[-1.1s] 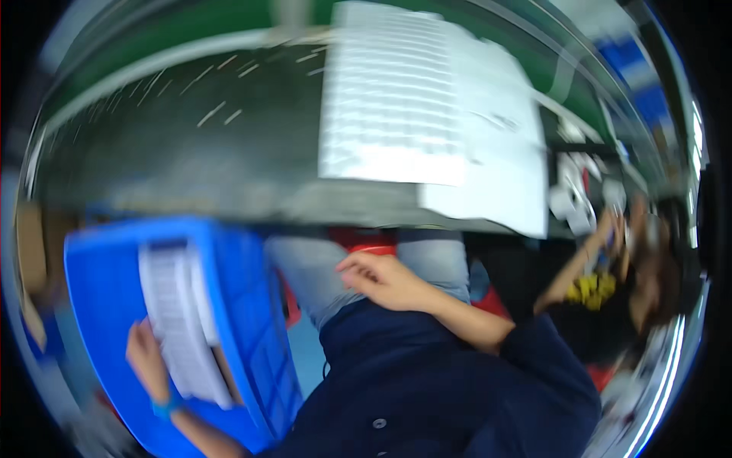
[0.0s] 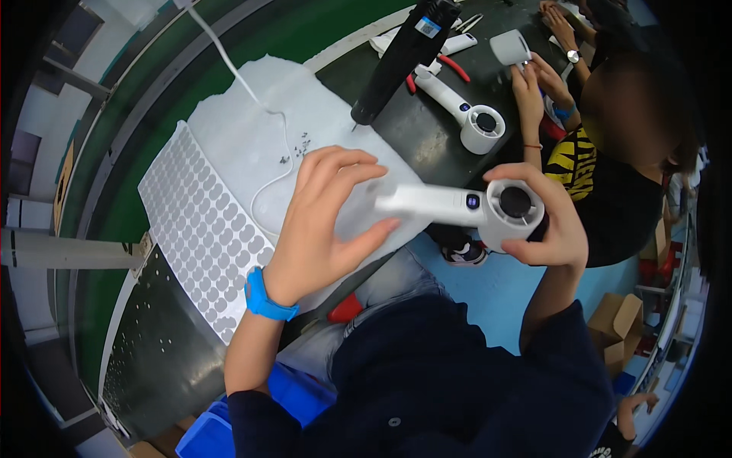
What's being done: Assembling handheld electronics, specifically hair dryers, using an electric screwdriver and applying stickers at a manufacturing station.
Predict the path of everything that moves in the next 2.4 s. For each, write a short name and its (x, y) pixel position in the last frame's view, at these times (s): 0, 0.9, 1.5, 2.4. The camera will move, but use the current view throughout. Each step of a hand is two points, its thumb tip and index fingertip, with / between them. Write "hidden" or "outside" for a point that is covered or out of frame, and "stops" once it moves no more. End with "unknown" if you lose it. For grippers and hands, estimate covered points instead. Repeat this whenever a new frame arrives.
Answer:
white handheld fan with display: (471, 206) (304, 219) (333, 217) (321, 229)
left hand: (377, 206)/(372, 175) (302, 228)/(321, 210) (344, 234)/(349, 210) (331, 228)/(344, 217)
right hand: (508, 242)/(493, 172) (339, 242)/(327, 246) (353, 246)/(331, 240) (346, 253)/(332, 250)

